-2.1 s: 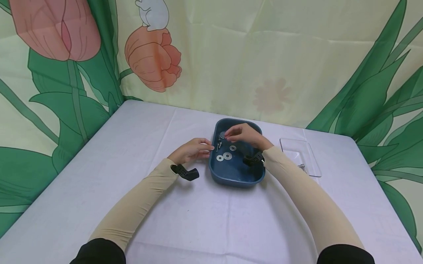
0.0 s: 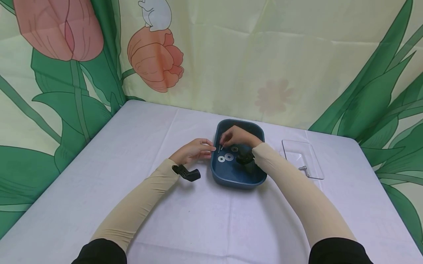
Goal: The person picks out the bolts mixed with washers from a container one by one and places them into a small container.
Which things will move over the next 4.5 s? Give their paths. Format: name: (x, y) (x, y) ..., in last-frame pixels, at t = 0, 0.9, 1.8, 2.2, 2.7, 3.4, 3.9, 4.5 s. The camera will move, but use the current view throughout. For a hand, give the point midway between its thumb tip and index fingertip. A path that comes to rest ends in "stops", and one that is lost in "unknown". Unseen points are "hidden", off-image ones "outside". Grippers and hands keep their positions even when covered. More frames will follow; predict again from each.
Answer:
short silver bolt: (221, 147) (224, 148) (224, 149) (224, 148) (223, 148) (222, 138) (225, 134) (236, 126)
right hand: (225, 145) (226, 148) (226, 149) (227, 149) (226, 148) (225, 139) (228, 135) (239, 125)

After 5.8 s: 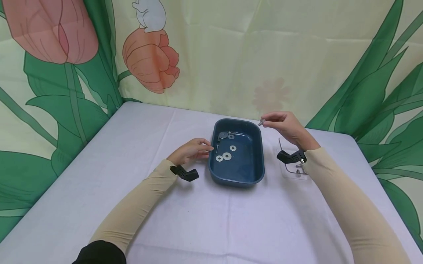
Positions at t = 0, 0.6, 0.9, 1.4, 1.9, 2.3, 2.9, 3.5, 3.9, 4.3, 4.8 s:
short silver bolt: (262, 122) (275, 122) (282, 123) (290, 126) (299, 129) (304, 134) (308, 140) (309, 143) (309, 145) (297, 161) (297, 161)
right hand: (264, 122) (278, 121) (284, 122) (293, 124) (301, 128) (307, 133) (312, 139) stops

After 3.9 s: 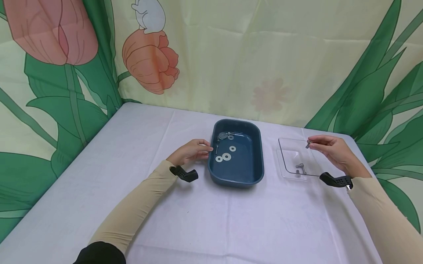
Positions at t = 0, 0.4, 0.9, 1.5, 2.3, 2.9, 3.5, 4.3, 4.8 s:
short silver bolt: (308, 145) (296, 161) stops
right hand: (312, 143) (313, 142) (312, 139) (299, 137) (263, 130) (245, 133) (235, 137) (226, 142) (222, 144)

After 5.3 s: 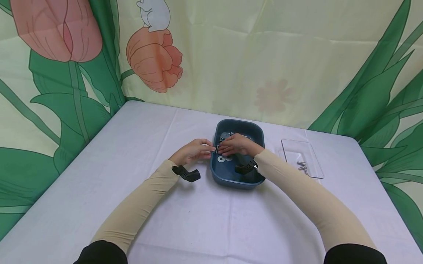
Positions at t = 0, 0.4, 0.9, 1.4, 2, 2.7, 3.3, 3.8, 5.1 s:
thin silver bolt: (218, 149) (217, 149) (218, 150) (217, 148) (219, 141) (233, 135) (250, 134) (267, 132) (297, 134)
right hand: (221, 145) (221, 145) (219, 145) (219, 145) (222, 137) (236, 131) (250, 130) (265, 127) (298, 129)

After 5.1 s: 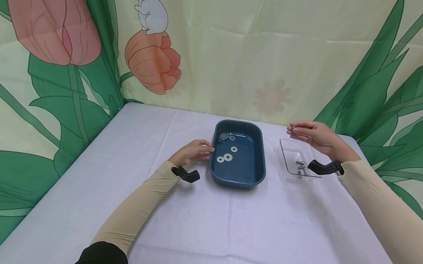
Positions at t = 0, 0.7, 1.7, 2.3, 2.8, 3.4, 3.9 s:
thin silver bolt: (291, 133) (300, 138) (300, 147) (300, 148) (291, 174) stops
right hand: (295, 128) (304, 134) (306, 142) (305, 144) (306, 144) (307, 143) (304, 138)

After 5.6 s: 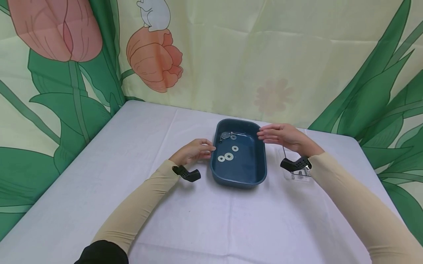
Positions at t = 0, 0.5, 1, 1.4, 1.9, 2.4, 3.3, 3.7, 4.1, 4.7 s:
right hand: (264, 131) (255, 129) (248, 129) (241, 130) (236, 132) (231, 135) (228, 135) (227, 136) (225, 136) (222, 136)

